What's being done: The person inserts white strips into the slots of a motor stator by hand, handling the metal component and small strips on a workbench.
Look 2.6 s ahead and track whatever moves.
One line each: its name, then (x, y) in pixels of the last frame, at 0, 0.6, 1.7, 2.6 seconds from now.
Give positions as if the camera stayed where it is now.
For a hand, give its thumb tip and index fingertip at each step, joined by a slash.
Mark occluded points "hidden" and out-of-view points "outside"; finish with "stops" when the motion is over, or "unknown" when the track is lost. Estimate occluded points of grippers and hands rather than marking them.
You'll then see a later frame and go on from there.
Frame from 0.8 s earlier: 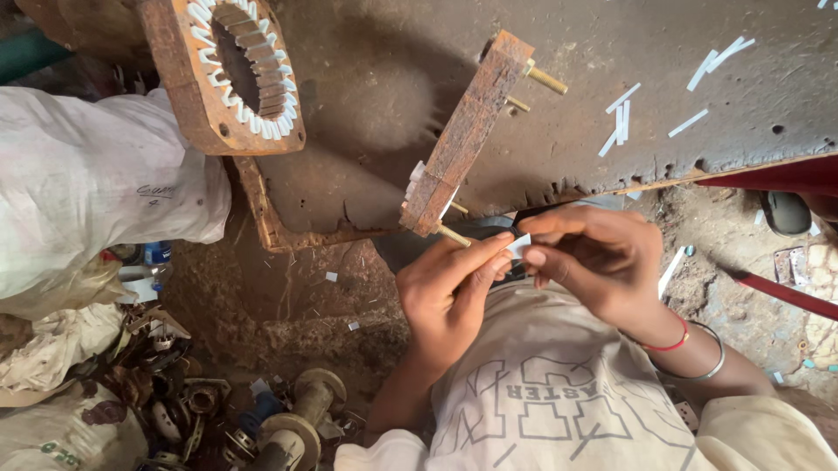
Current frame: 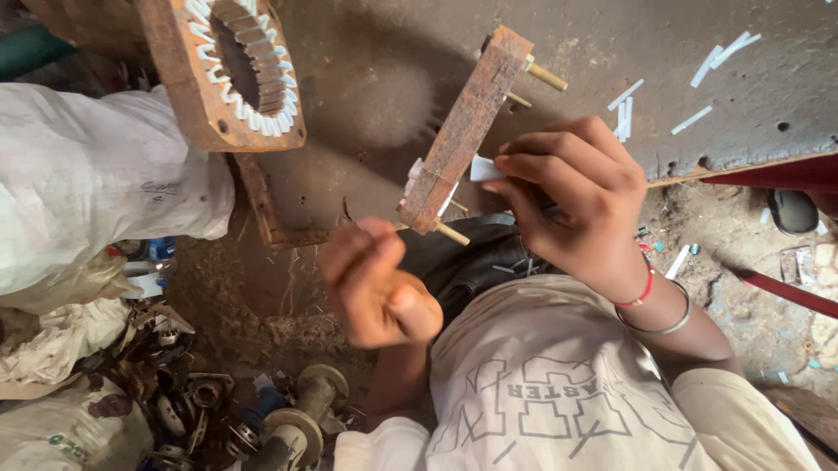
small white insulation strip: hidden hidden (546, 38) (537, 197)
left hand: (412, 286)/(388, 232) (464, 244)/(406, 127) (470, 162)/(391, 138) (498, 255)/(488, 249)
right hand: (497, 182)/(507, 167) (483, 178)/(525, 166) (604, 88)/(561, 43) (558, 214)/(541, 200)

